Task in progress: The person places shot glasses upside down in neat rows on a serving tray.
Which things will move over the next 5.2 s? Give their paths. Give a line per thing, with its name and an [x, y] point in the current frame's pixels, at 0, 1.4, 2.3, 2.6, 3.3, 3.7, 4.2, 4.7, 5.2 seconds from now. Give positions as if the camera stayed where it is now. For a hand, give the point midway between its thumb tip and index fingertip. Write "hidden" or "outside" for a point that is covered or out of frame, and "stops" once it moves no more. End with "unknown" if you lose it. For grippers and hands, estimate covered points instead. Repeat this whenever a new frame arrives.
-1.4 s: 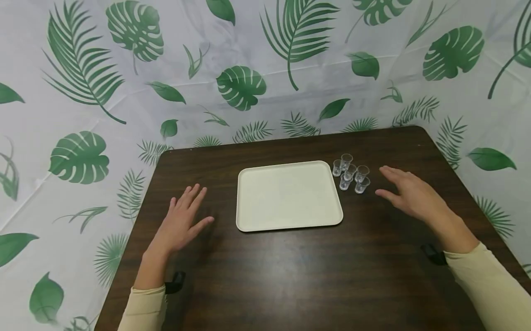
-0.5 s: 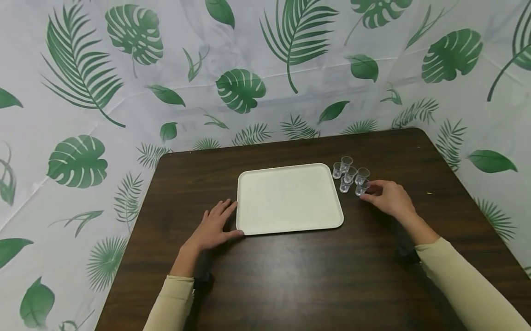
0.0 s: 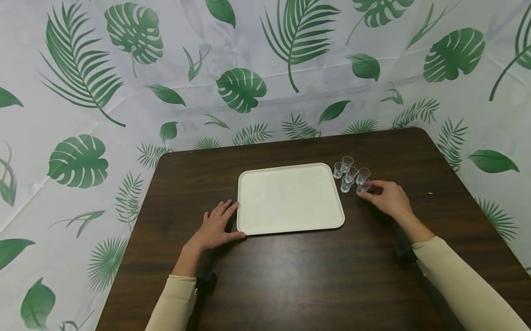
clear shot glass: [363, 188] [276, 188] [252, 181] stops
right hand: [365, 189] [278, 192] [252, 180] [250, 180] [251, 180] [260, 181] [291, 187] [376, 167] [370, 178]

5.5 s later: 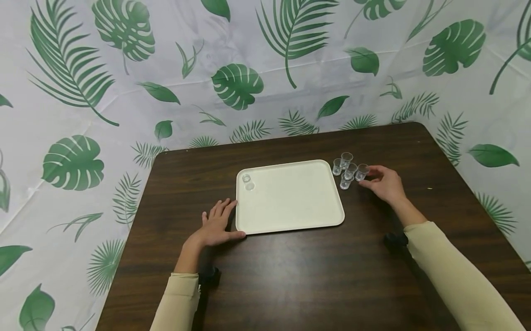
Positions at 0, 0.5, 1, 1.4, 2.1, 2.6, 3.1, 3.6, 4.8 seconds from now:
clear shot glass: [362, 172] [362, 172] [368, 168] [373, 162] [346, 150] [301, 163] [272, 176] [262, 178] [258, 181]
right hand: [366, 175] [364, 175] [370, 172] [376, 166] [352, 150] [306, 162] [272, 173] [262, 175] [258, 177]

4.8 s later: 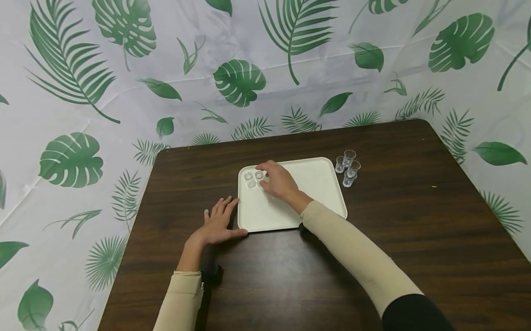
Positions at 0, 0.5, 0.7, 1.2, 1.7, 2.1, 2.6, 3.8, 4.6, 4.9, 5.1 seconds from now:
clear shot glass: [349, 178] [349, 178] [349, 178] [349, 178] [349, 178] [349, 178] [348, 177] [347, 174] [305, 173] [291, 176] [282, 177]
right hand: [261, 175] [273, 173] [289, 171] [353, 164] [362, 180] [352, 181] [351, 181] [349, 180] [310, 172] [293, 173] [284, 174]

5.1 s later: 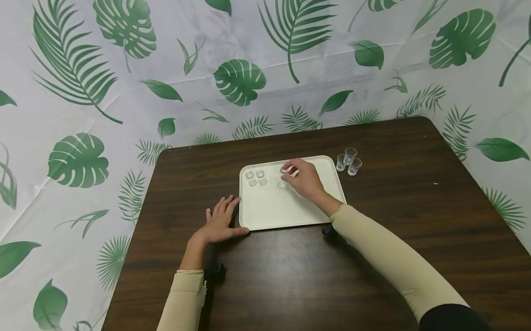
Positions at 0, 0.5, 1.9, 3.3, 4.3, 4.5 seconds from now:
clear shot glass: [283, 176] [273, 176] stops
right hand: [285, 173] [275, 174] [287, 174] [361, 170] [355, 171] [355, 170]

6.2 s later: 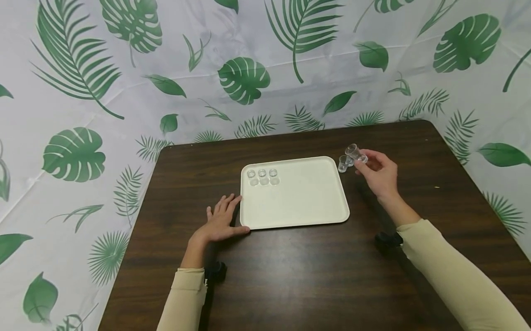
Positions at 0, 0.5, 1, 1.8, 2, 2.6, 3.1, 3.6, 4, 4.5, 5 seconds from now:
clear shot glass: [357, 154] [336, 160] [312, 168] [287, 175] stops
right hand: [360, 158] [341, 163] [316, 167] [288, 172] [285, 173] [285, 172] [296, 164] [342, 146] [372, 154] [360, 161] [354, 159]

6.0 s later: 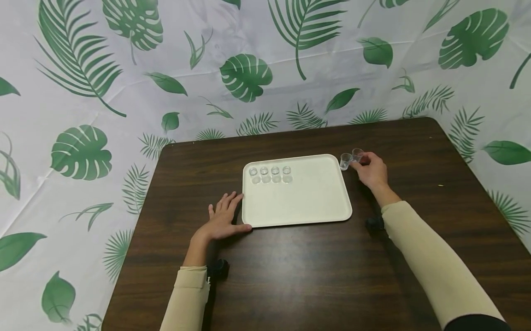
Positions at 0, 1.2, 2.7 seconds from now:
clear shot glass: [357, 156] [369, 145] [308, 170]
right hand: [359, 159] [373, 149] [310, 164]

